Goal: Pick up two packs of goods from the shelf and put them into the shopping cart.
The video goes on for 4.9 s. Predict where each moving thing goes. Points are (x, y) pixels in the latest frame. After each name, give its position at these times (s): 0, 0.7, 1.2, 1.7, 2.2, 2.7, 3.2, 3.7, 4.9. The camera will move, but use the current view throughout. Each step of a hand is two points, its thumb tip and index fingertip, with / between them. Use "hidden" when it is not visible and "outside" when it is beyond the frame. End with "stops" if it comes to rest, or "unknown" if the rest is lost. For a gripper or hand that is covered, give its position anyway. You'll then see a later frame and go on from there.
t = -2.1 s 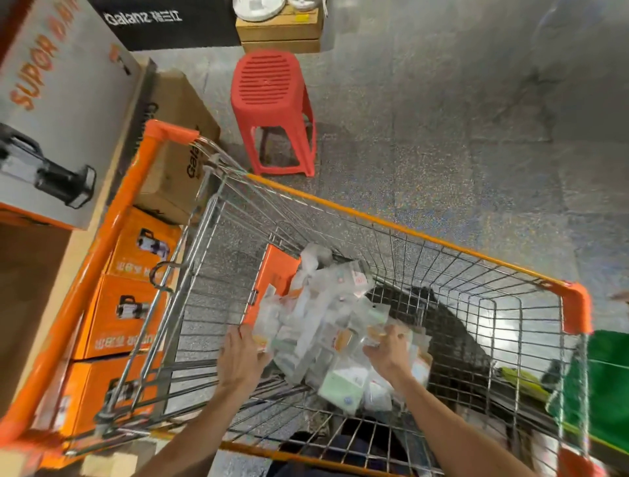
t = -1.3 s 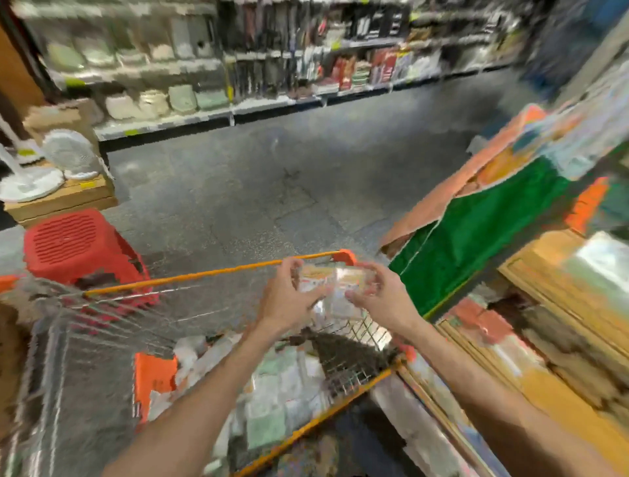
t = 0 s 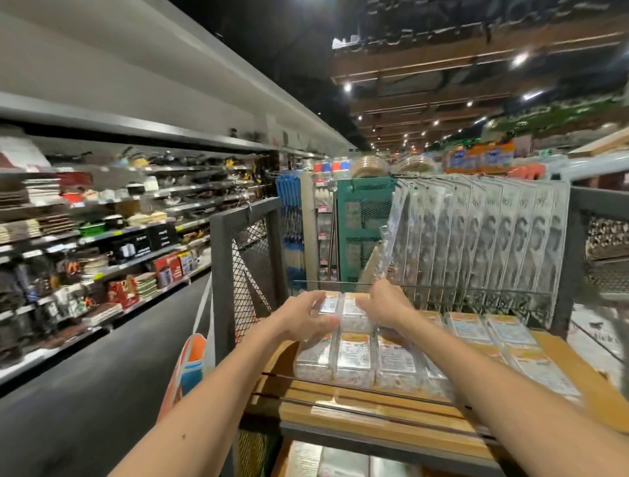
small clear box with orange label: hidden hidden hidden hidden outside outside (257, 360) (317, 329) hidden
small clear box with orange label: hidden hidden outside outside outside outside (305, 378) (348, 335) hidden
left hand: (339, 318)/(326, 290) outside unknown
right hand: (359, 302)/(369, 306) outside outside outside outside outside (287, 390)/(315, 386) (334, 336)/(364, 360) unknown

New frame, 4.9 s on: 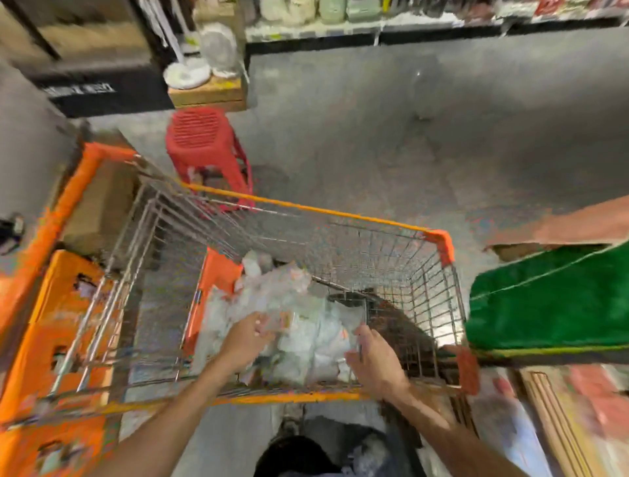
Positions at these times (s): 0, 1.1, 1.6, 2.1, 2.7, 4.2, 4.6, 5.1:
small clear box with orange label: (278, 322) (285, 301) (470, 258) hidden hidden hidden hidden hidden
small clear box with orange label: hidden (346, 321) (519, 284) hidden hidden hidden hidden hidden
left hand: (276, 342)/(269, 331) (293, 314)/(280, 291) (480, 281)/(464, 255) unknown
right hand: (346, 350)/(353, 333) (342, 331)/(355, 321) (497, 279)/(537, 286) unknown

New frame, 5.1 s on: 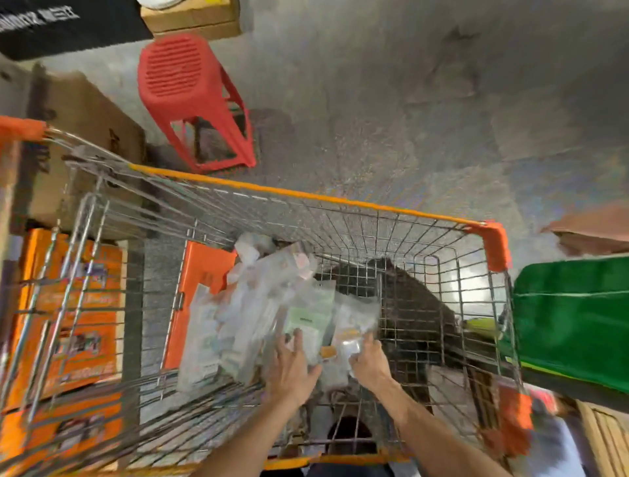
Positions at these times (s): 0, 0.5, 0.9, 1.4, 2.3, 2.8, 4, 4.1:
long clear pack with green base: (308, 320) (289, 314) (298, 315) outside hidden hidden outside outside
small clear box with orange label: (349, 344) (352, 335) (375, 333) outside hidden hidden hidden hidden
left hand: (322, 360)/(295, 325) (289, 342)/(279, 322) (297, 330)/(286, 318) outside unknown
right hand: (357, 354)/(368, 332) (357, 349)/(374, 329) (367, 345)/(389, 339) outside unknown

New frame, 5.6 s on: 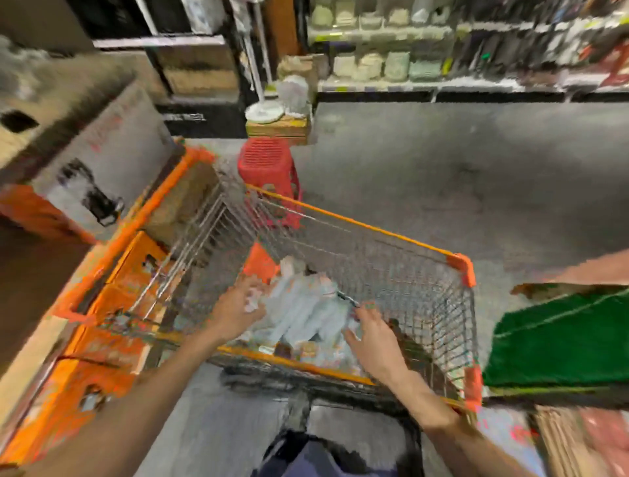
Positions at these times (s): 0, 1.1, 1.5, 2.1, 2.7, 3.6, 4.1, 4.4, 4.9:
long clear pack with green base: hidden (279, 291) (282, 287) (419, 321) outside outside hidden hidden hidden
small clear box with orange label: hidden (330, 332) (319, 308) (454, 380) hidden hidden hidden hidden hidden
left hand: (263, 315)/(260, 288) (290, 315)/(271, 316) (288, 307)/(273, 303) (390, 369)/(390, 324) outside outside unknown
right hand: (344, 333)/(349, 320) (307, 348)/(316, 337) (321, 313)/(333, 314) (477, 364)/(499, 355) unknown

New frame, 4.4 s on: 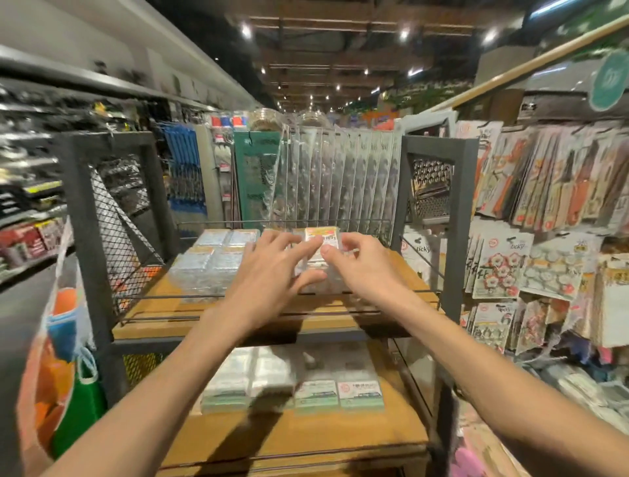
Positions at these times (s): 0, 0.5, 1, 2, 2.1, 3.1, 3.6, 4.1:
small clear box with orange label: (321, 247) (309, 254) hidden hidden hidden hidden (256, 286) hidden
small clear box with orange label: hidden hidden hidden hidden hidden outside (80, 412) (337, 215)
small clear box with orange label: hidden hidden hidden outside outside outside (163, 382) (368, 218)
left hand: (328, 270)/(321, 236) (316, 263)/(312, 235) outside unknown
right hand: (321, 244)/(324, 243) (313, 246)/(326, 242) outside outside outside outside (157, 380)/(200, 347) (368, 202)/(380, 207)

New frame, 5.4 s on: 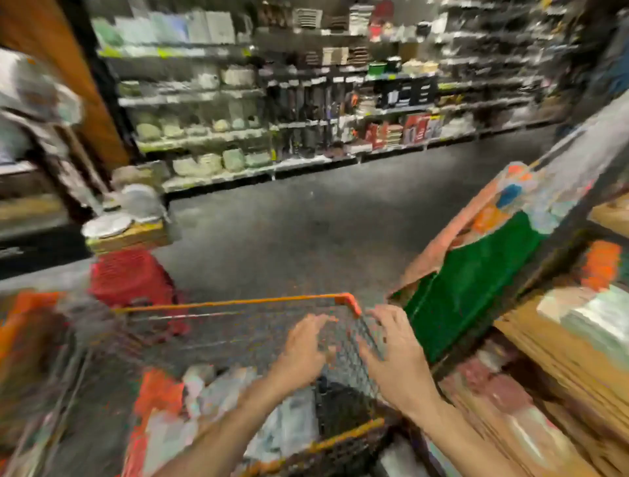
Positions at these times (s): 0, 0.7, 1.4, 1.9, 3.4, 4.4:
long clear pack with green base: hidden (144, 465) outside (173, 452) (440, 340) (576, 316)
long clear pack with green base: (205, 459) (205, 459) (205, 459) (208, 443) (512, 384) outside
left hand: (340, 350)/(335, 323) (160, 470)/(139, 474) outside (183, 463)/(182, 448) (405, 360)/(421, 333) (568, 300)/(561, 314)
right hand: (356, 342)/(359, 315) (225, 446)/(234, 433) (190, 476)/(219, 462) (207, 462)/(216, 448) (493, 406)/(542, 397) outside

